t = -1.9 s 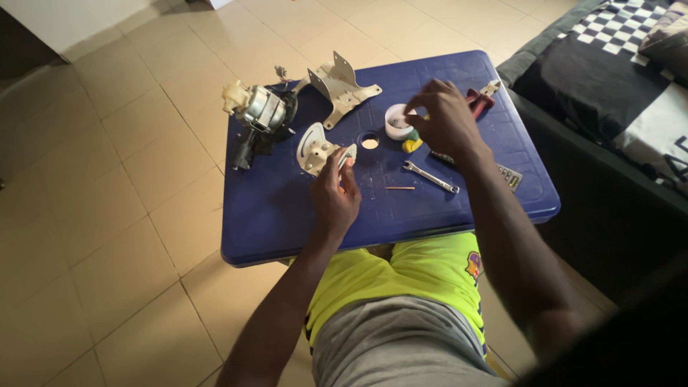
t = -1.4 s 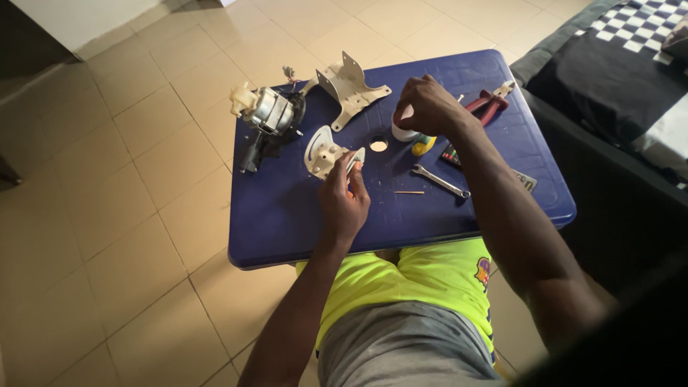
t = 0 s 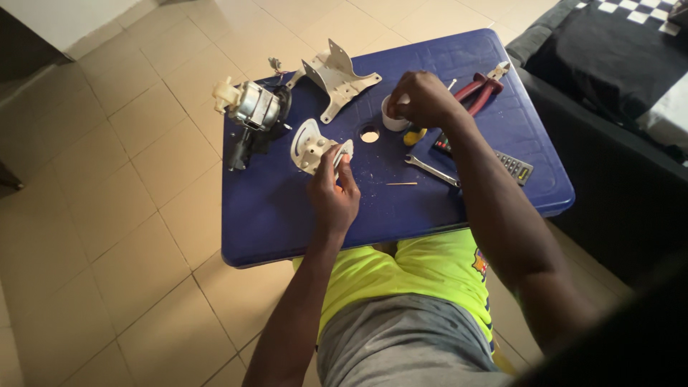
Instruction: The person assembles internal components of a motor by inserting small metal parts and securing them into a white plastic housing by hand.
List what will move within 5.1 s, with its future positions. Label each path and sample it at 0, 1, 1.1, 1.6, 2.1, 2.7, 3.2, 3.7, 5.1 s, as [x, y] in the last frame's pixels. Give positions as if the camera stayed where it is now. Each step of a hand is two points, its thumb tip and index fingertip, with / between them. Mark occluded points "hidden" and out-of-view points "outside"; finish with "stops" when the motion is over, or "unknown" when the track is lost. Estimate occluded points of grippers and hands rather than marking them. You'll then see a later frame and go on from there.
small metal bolt: hidden [395, 124] [390, 144] [387, 169] stops
left hand: [346, 157]/[344, 146] [395, 177]/[385, 161] [394, 173]/[384, 153] [386, 176]/[385, 161] [387, 176]/[385, 166] [384, 178]/[383, 169] [387, 177]/[385, 170] [386, 177]/[383, 169] [382, 175]/[381, 167]
right hand: [400, 111]/[393, 107] [405, 126]/[400, 124] [397, 146]/[392, 145] [396, 172]/[392, 166] [398, 173]/[394, 166] [398, 171]/[395, 163] [396, 169]/[394, 167] [396, 172]/[393, 167] [395, 173]/[391, 162]

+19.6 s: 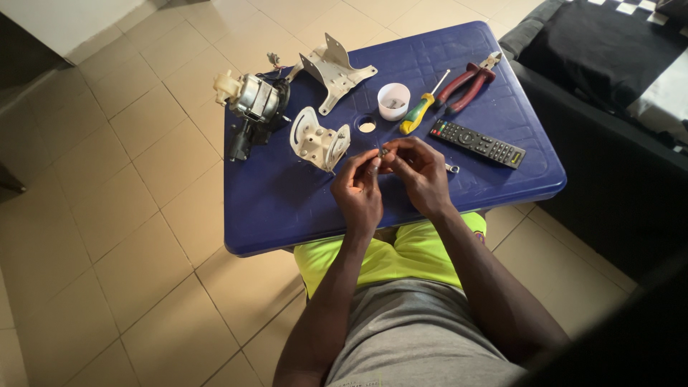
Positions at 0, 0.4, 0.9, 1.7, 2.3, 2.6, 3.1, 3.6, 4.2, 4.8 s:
small metal nut: hidden hidden hidden hidden hidden hidden hidden hidden [382, 162] [293, 156]
left hand: [378, 159]/[378, 152] [378, 158]/[378, 151] [377, 159]/[377, 152] [379, 159]/[379, 150] [378, 159]/[378, 150] [378, 159]/[378, 150] [378, 159]/[378, 150] [379, 159]/[378, 151] [378, 167]/[379, 156] [290, 159]/[288, 149]

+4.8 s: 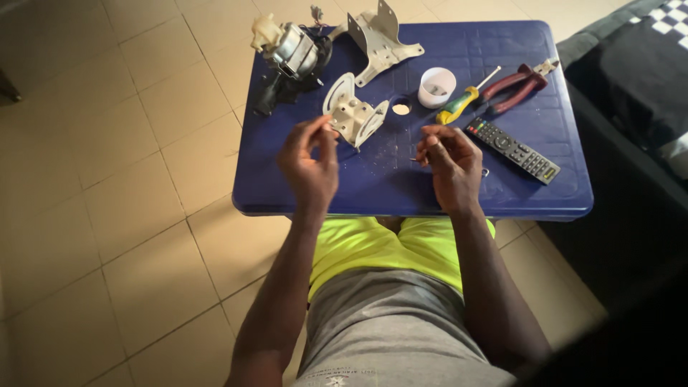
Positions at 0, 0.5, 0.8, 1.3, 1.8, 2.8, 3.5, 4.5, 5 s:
small metal bolt: [424, 135] [419, 136] [420, 135] [420, 136] [420, 135] [393, 135] [375, 140] stops
small metal nut: [329, 124] [359, 117] [360, 120] [361, 119] [362, 118] [367, 132] hidden hidden hidden
left hand: [325, 126]/[325, 116] [354, 123]/[356, 111] [356, 125]/[360, 114] [359, 124]/[361, 113] [359, 122]/[361, 111] [368, 144]/[370, 127] stops
right hand: [429, 140]/[425, 133] [427, 142]/[420, 130] [426, 143]/[420, 130] [426, 143]/[419, 131] [426, 141]/[419, 131] [392, 144]/[395, 132] [375, 141]/[382, 130] [380, 136]/[385, 124] [379, 137]/[386, 128]

